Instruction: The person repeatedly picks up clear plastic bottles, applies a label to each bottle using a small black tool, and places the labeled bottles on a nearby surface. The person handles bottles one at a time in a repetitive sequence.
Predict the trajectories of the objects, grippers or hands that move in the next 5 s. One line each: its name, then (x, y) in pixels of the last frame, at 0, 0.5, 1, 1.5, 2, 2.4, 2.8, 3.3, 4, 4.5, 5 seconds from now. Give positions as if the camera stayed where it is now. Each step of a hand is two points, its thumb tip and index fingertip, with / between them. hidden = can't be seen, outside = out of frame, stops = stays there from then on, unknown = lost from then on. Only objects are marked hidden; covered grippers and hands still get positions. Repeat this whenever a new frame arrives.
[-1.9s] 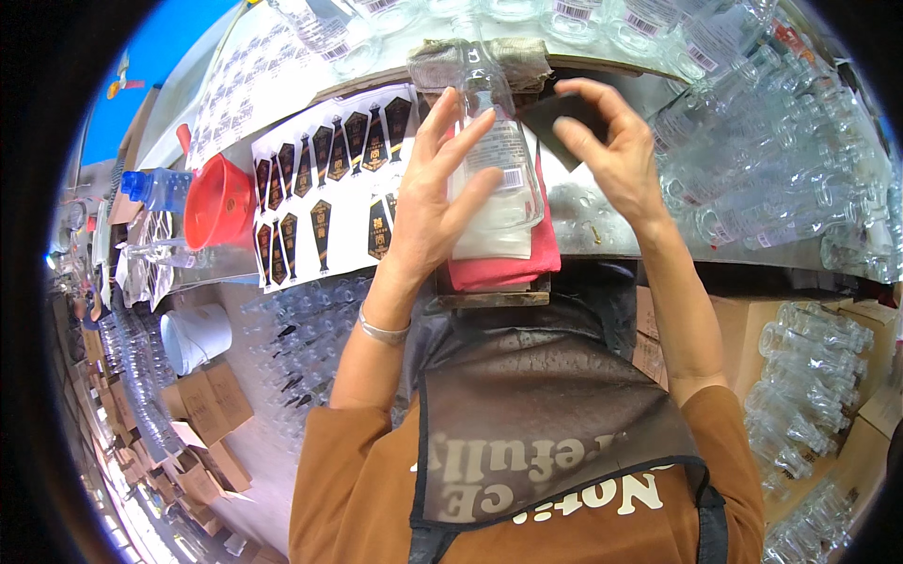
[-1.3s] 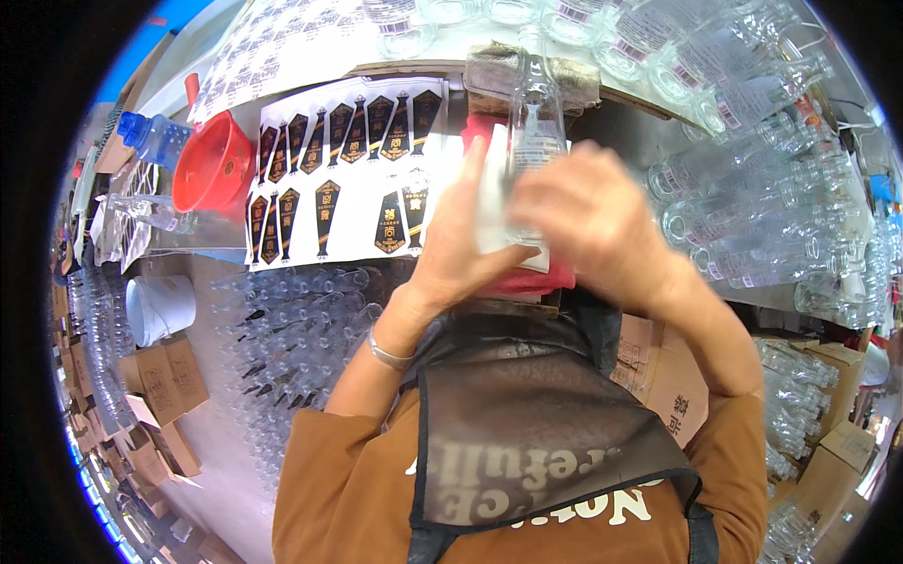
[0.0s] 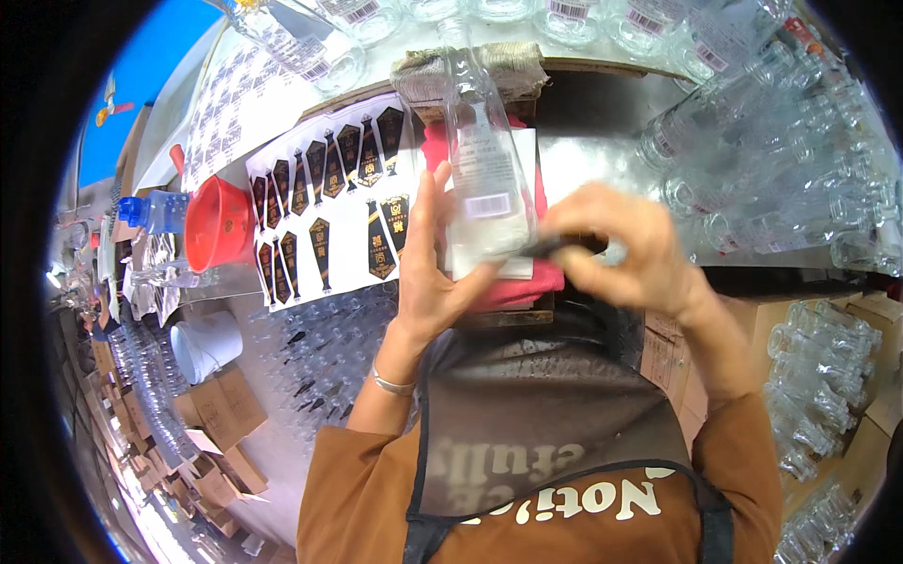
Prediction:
black scraper card: (557, 245) (467, 153) (549, 304) (505, 264) (476, 264) (606, 284) (838, 412) (807, 405) (555, 292) (563, 285) (618, 294)
clear bottle: (484, 162) (495, 163) (459, 189) (182, 309) (191, 282) hidden hidden hidden (182, 284) stops
clear bottle: hidden hidden hidden hidden hidden hidden (832, 383) (799, 347) (479, 155) (487, 159) (490, 147)
left hand: (490, 258)/(427, 169) (387, 144)/(344, 85) (418, 83)/(371, 50) (148, 292)/(135, 300) (157, 270)/(145, 282) (157, 239)/(138, 248) (379, 136)/(351, 89) (557, 217)/(563, 149) (454, 192)/(438, 147) (452, 217)/(427, 175) (366, 272)/(368, 265)
right hand: (567, 257)/(550, 228) (487, 157)/(476, 144) (547, 311)/(534, 294) (523, 263)/(511, 245) (487, 269)/(477, 248) (628, 244)/(603, 237) (874, 393)/(883, 394) (844, 343)/(864, 311) (509, 226)/(518, 174) (534, 216)/(537, 174) (604, 219)/(588, 202)

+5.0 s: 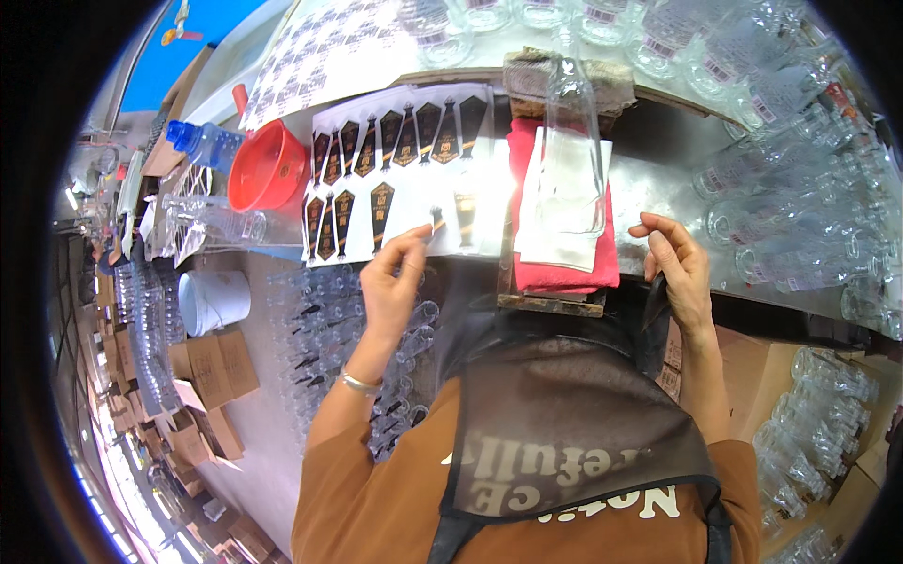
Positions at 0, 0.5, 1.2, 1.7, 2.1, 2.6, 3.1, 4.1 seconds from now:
black scraper card: (656, 303) (650, 288) (608, 256) (610, 261) (608, 261) (612, 265) (611, 270) (610, 110)
black and gold tie-shaped label: (436, 220) (577, 145) (569, 162) (563, 158) (563, 158) (565, 159) (568, 166) (571, 173)
left hand: (420, 245)/(422, 239) (576, 198)/(577, 184) (570, 155)/(569, 98) (559, 196)/(522, 128) (551, 186)/(529, 133) (549, 180)/(526, 130) (571, 144)/(567, 89) (563, 150)/(529, 72)
right hand: (653, 232)/(639, 217) (642, 220)/(628, 209) (578, 195)/(591, 149) (585, 193)/(587, 161) (581, 189)/(584, 162) (583, 191)/(587, 164) (582, 195)/(584, 165) (617, 99)/(614, 76)

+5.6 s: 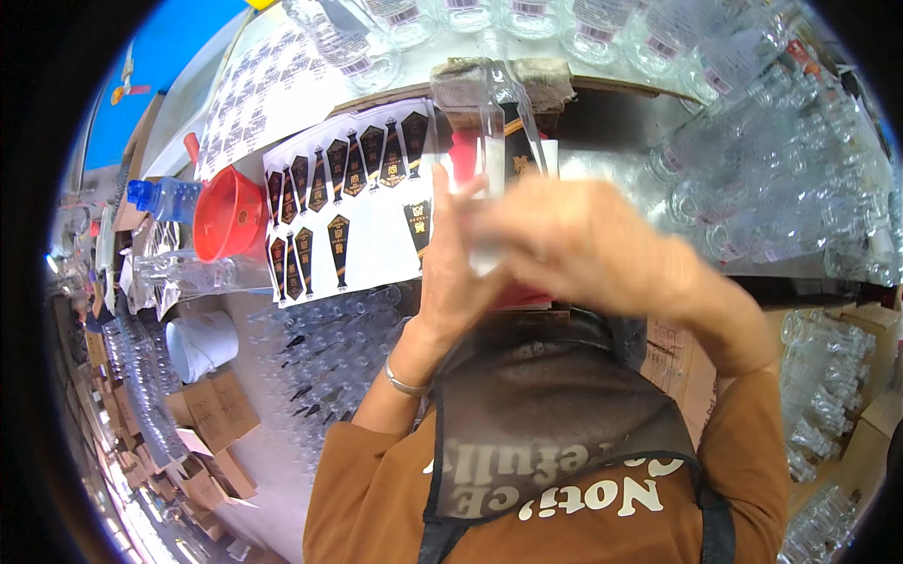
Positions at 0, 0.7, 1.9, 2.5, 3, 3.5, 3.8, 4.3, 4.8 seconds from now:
black scraper card: hidden (540, 252) (586, 184) (573, 173) (580, 114) (541, 164) (512, 203) (537, 148) (604, 231)
black and gold tie-shaped label: (519, 155) (520, 171) (529, 171) (523, 173) (511, 135) (511, 135) (511, 135) (511, 135) (523, 167)
left hand: (515, 251)/(435, 164) (515, 254)/(443, 162) (484, 83)/(494, 135) (475, 103)/(505, 124) (435, 118)/(463, 122) (417, 152)/(439, 142) (449, 172)/(455, 149) (472, 207)/(439, 153) (540, 252)/(456, 149)
right hand: (502, 239)/(482, 232) (575, 269)/(554, 253) (564, 102)/(544, 127) (506, 93)/(524, 136) (580, 95)/(562, 79) (517, 232)/(492, 220) (528, 198)/(506, 173) (548, 148)/(525, 123) (599, 194)/(570, 203)

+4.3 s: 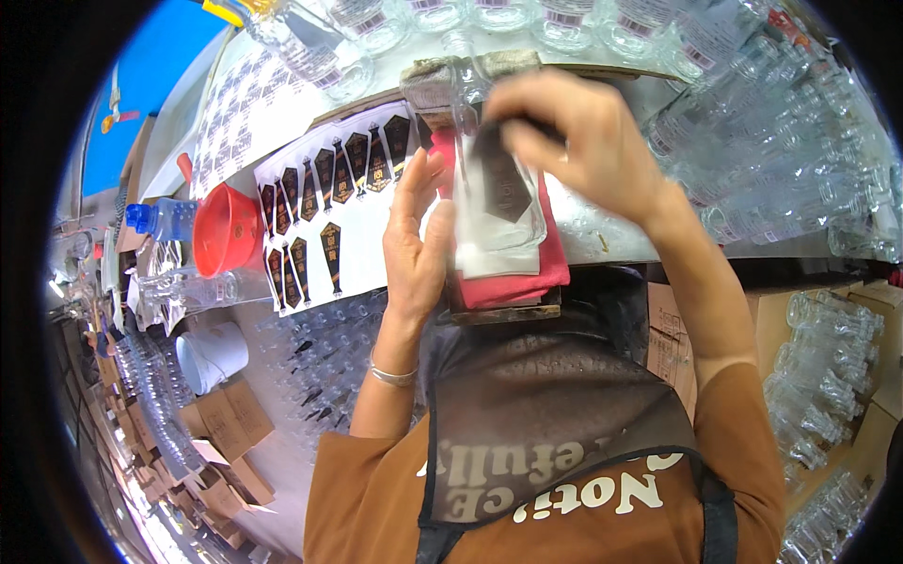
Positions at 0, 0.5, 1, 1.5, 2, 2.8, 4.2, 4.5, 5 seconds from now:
black scraper card: (511, 141) (590, 220) (601, 290) (619, 268) hidden hidden (608, 161) (558, 98) (528, 180)
clear bottle: (494, 166) (493, 162) (506, 149) (513, 149) (504, 155) (497, 154) (502, 154) (502, 154) (509, 151)
black and gold tie-shaped label: (502, 180) (496, 162) (502, 158) (510, 160) (502, 159) hidden hidden hidden hidden
clear barcode label: hidden hidden hidden hidden (288, 142) (498, 162) stops
left hand: (455, 205)/(420, 153) (526, 246)/(433, 149) (487, 228)/(430, 156) (290, 122)/(270, 123) (289, 158)/(288, 151) (499, 193)/(495, 141) (499, 186)/(487, 130) (500, 187)/(484, 127) (515, 217)/(432, 132)
right hand: (522, 140)/(497, 118) (582, 183)/(554, 194) (562, 217)/(562, 184) (596, 197)/(597, 175) (546, 245)/(548, 177) (543, 235)/(544, 178) (611, 114)/(587, 119) (554, 110)/(549, 84) (483, 107)/(456, 92)

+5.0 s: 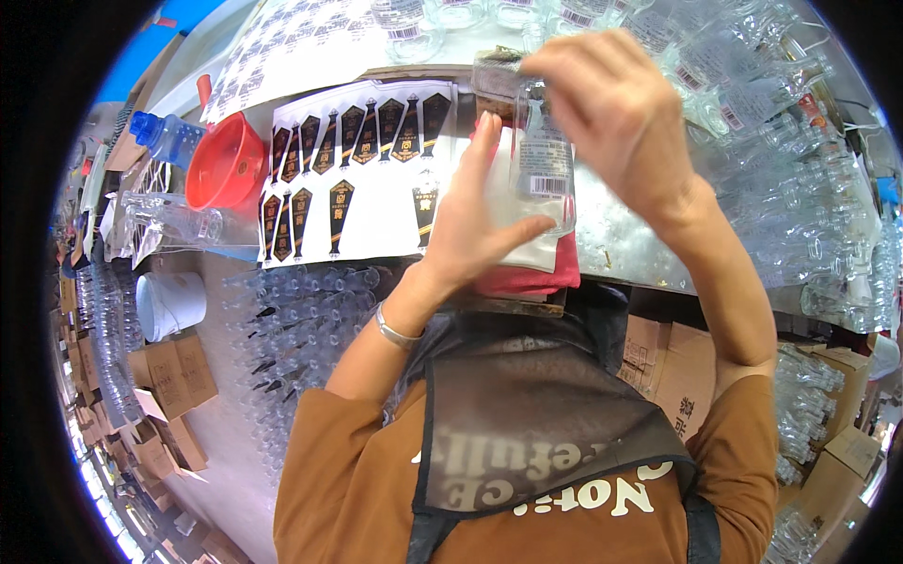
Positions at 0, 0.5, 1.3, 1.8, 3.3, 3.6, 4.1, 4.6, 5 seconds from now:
black scraper card: (569, 183) (521, 260) (611, 147) (542, 83) (580, 235) (608, 236) (866, 282) (843, 260) (835, 283)
clear bottle: (543, 155) (547, 156) (519, 158) (531, 160) (210, 214) (151, 208) hidden hidden hidden
clear barcode label: (545, 162) (552, 164) (523, 165) (536, 166) hidden hidden hidden hidden hidden
left hand: (541, 216)/(485, 117) (542, 242)/(479, 131) (498, 239)/(497, 160) (496, 226)/(480, 143) (171, 189)/(158, 187) (160, 213)/(138, 215) (294, 89)/(257, 48) (376, 107)/(362, 63) (368, 127)/(354, 84)
right hand: (553, 107)/(537, 85) (543, 214)/(529, 199) (590, 166)/(590, 142) (559, 93)/(559, 70) (589, 234)/(589, 215) (627, 241)/(621, 204) (889, 272)/(887, 264) (852, 234)/(855, 230) (851, 260)/(858, 257)

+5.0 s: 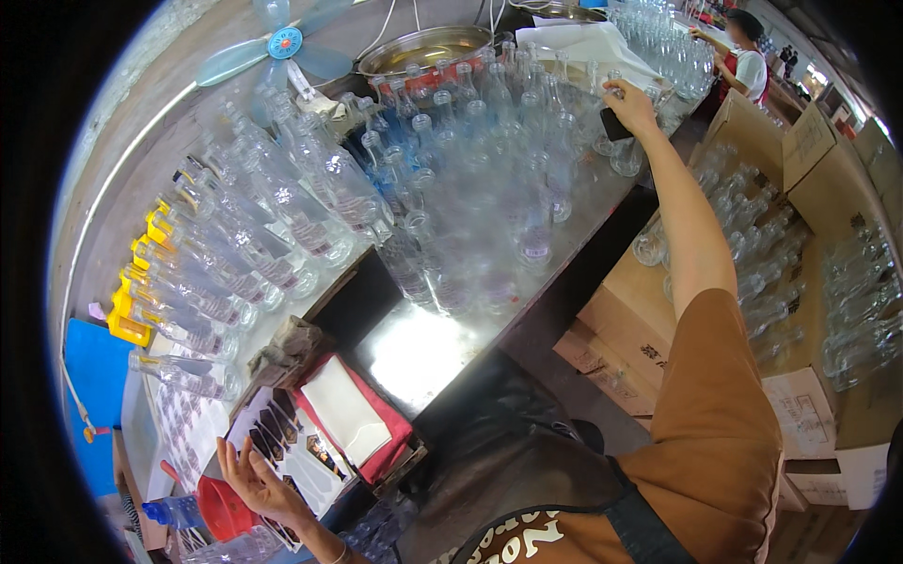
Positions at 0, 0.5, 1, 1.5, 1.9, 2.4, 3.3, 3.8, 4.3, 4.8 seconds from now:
black scraper card: (615, 124) (636, 125) (584, 219) (585, 132) (550, 114) (535, 140) (534, 135) (591, 130) (601, 130) (563, 72)
clear bottle: (608, 124) (607, 134) (469, 242) (304, 404) (294, 419) (294, 425) (305, 420) (314, 428) stops
clear bottle: hidden hidden hidden hidden hidden (492, 133) (505, 119) (551, 126) (559, 129) hidden
left hand: (248, 456)/(225, 443) (254, 444)/(232, 429) (480, 320)/(429, 219) (278, 388)/(251, 361) (273, 412)/(244, 393) (263, 415)/(242, 402) (276, 412)/(256, 398) (279, 417)/(258, 400) stops
right hand: (598, 95)/(601, 82) (624, 86)/(625, 72) (472, 82)/(432, 56) (548, 103)/(544, 105) (510, 115)/(504, 115) (522, 150)/(517, 139) (515, 133)/(519, 116) (552, 115)/(561, 105) (556, 118)/(562, 103) (502, 63)/(492, 54)

